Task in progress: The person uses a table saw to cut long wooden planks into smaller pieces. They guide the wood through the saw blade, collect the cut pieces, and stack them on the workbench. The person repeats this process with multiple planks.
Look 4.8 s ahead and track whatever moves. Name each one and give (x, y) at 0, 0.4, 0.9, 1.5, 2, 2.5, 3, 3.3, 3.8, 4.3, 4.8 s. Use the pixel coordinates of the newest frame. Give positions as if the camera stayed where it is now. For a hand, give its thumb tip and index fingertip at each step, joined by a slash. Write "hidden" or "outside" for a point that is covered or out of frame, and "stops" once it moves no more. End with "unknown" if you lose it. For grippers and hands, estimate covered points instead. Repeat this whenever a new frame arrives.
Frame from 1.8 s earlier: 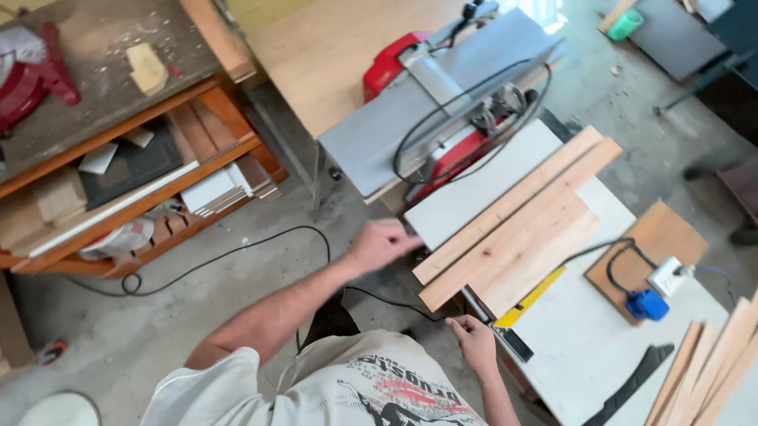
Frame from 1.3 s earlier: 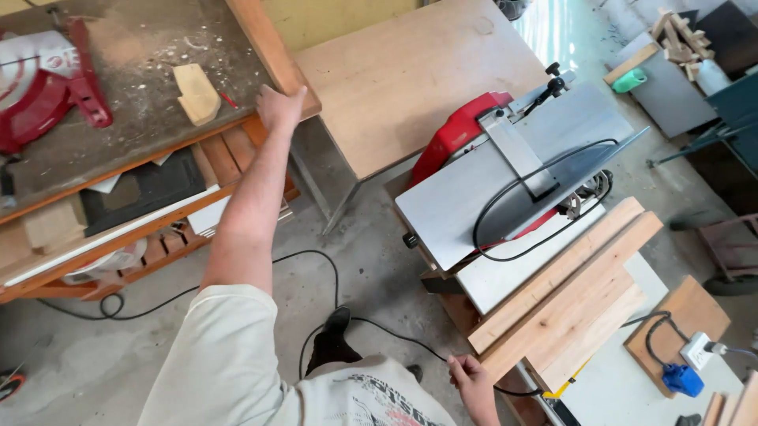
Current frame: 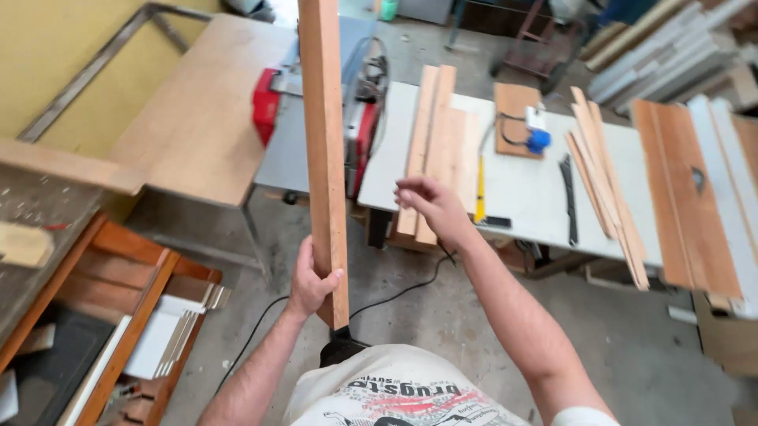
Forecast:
long reddish wooden plank: (323, 142) (735, 276) outside outside outside outside outside outside outside outside outside
left hand: (341, 271)/(321, 233) (500, 367)/(511, 315) (672, 335)/(658, 315) outside outside outside outside outside outside/(740, 302) outside (681, 306)/(714, 290)
right hand: (406, 193)/(401, 181) (694, 256)/(637, 242) outside outside outside unknown

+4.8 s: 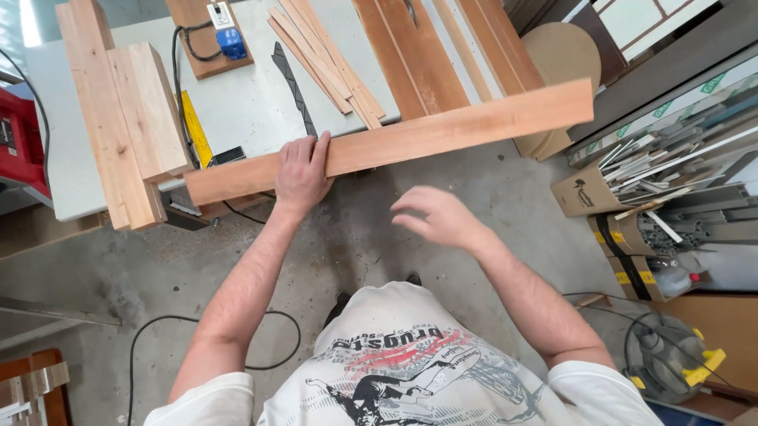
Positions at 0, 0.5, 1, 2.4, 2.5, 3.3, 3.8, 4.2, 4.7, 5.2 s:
long reddish wooden plank: (391, 143) (370, 192) (487, 209) (509, 163) (500, 162) (468, 123) (477, 119) stops
left hand: (327, 162)/(326, 135) (350, 173)/(364, 161) (446, 196)/(459, 175) (470, 136)/(461, 144) (473, 135)/(462, 133) (460, 103)/(444, 100) (463, 103)/(449, 101) stops
right hand: (396, 216)/(393, 209) (437, 221)/(447, 212) (520, 252)/(521, 254) (534, 191)/(533, 201) (521, 181)/(522, 192) (487, 146)/(490, 156) (545, 221)/(527, 191) (536, 222)/(519, 190) stops

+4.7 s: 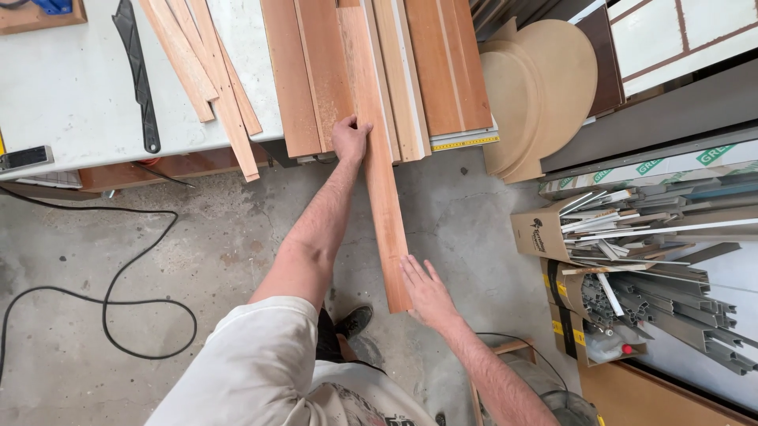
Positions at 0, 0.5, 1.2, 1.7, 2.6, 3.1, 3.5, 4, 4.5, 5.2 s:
long reddish wooden plank: (379, 160) (380, 160) (381, 157) (381, 160) (404, 224) (391, 183) (373, 221) (372, 222) (392, 222) (382, 207)
left hand: (373, 125)/(359, 118) (376, 125)/(359, 118) (377, 121)/(360, 117) (376, 124)/(359, 118) (364, 155)/(367, 149) (342, 121)/(339, 118) (343, 145)/(341, 140) (339, 148)/(338, 138) (351, 145)/(346, 132) (384, 190)/(371, 173)
right hand: (413, 311)/(402, 266) (414, 310)/(404, 266) (413, 309)/(405, 263) (404, 272)/(416, 265) (487, 334)/(472, 280) (459, 337)/(448, 276) (436, 362)/(422, 303) (420, 365)/(415, 330) (459, 380)/(446, 343) (414, 331)/(421, 314)

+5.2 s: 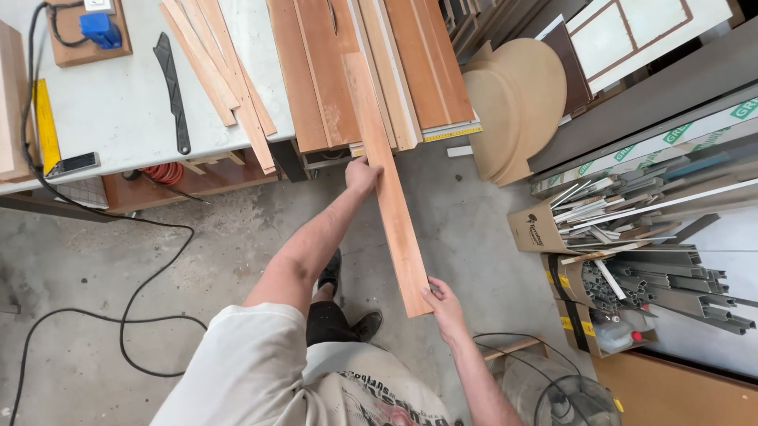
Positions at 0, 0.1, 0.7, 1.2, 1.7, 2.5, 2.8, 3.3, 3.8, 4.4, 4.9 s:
long reddish wooden plank: (386, 183) (385, 173) (379, 159) (379, 155) (380, 148) (378, 136) (378, 131) (378, 126) (378, 123) (378, 117) (375, 111)
left hand: (387, 171)/(374, 158) (385, 160)/(373, 150) (378, 135)/(362, 123) (376, 130)/(361, 119) (376, 125)/(360, 115) (375, 113)/(358, 103) (374, 109)/(357, 98) (373, 103)/(358, 94) (373, 100)/(359, 103) (372, 103)/(360, 102) (375, 105)/(357, 97)
right hand: (423, 291)/(429, 279) (419, 282)/(425, 271) (416, 291)/(417, 249) (419, 290)/(409, 250) (418, 285)/(408, 244) (416, 268)/(406, 227) (415, 262)/(405, 221) (415, 257)/(403, 215) (414, 253)/(402, 210) (413, 247)/(402, 204) (411, 241)/(399, 198)

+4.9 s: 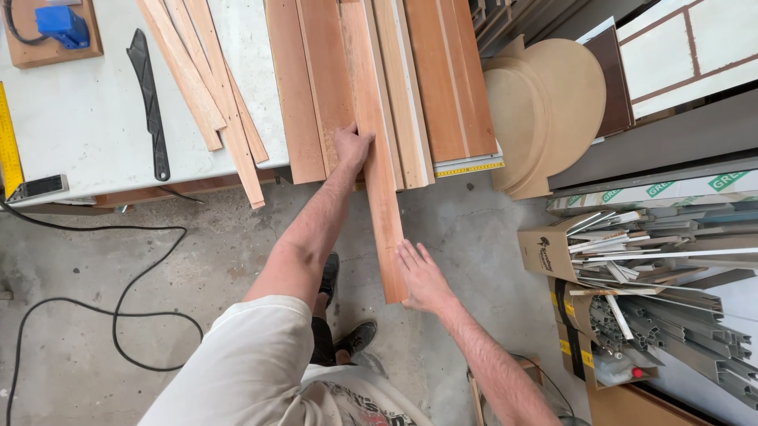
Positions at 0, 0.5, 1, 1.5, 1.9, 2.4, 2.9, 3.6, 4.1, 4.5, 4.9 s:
long reddish wooden plank: (378, 148) (379, 140) (376, 134) (376, 126) (375, 119) (372, 111) (369, 104) (367, 93) (364, 87) (363, 80) (364, 73)
left hand: (378, 135)/(360, 123) (374, 134)/(359, 127) (373, 130)/(358, 124) (373, 126)/(358, 119) (372, 120)/(357, 118) (374, 143)/(364, 141) (372, 140)/(362, 138) (369, 129)/(359, 129) (369, 123)/(359, 124) (367, 117)/(357, 118) (367, 113)/(357, 113)
right hand: (406, 302)/(397, 253) (405, 298)/(396, 250) (402, 294)/(394, 244) (400, 288)/(392, 240) (399, 281)/(391, 233) (401, 278)/(392, 230) (399, 273)/(390, 224) (399, 260)/(388, 213) (397, 255)/(387, 208) (398, 250)/(387, 201) (396, 243)/(386, 196)

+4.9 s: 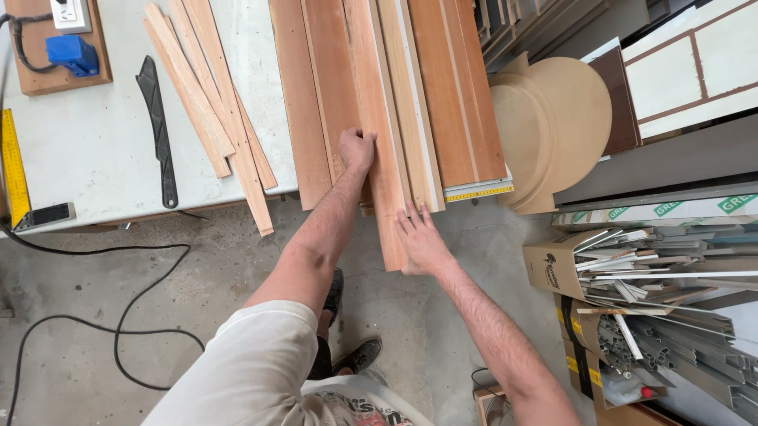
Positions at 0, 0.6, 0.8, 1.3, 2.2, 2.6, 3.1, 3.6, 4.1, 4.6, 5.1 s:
long reddish wooden plank: (373, 98) (373, 89) (372, 86) (370, 82) (368, 74) (367, 70) (366, 65) (367, 59) (367, 56) (366, 51) (366, 47)
left hand: (375, 135)/(365, 136) (381, 154)/(372, 156) (381, 153)/(371, 155) (379, 145)/(369, 148) (377, 133)/(366, 136) (377, 129)/(366, 132) (378, 124)/(366, 128) (379, 141)/(369, 142) (378, 136)/(369, 137) (377, 131)/(367, 132) (376, 126)/(367, 127)
right hand: (407, 269)/(396, 221) (409, 261)/(395, 215) (408, 260)/(395, 212) (406, 251)/(394, 205) (403, 239)/(392, 193) (402, 233)/(391, 188) (402, 229)/(391, 182) (403, 226)/(392, 178) (401, 222)/(392, 173) (399, 219)/(391, 168) (399, 213)/(390, 163)

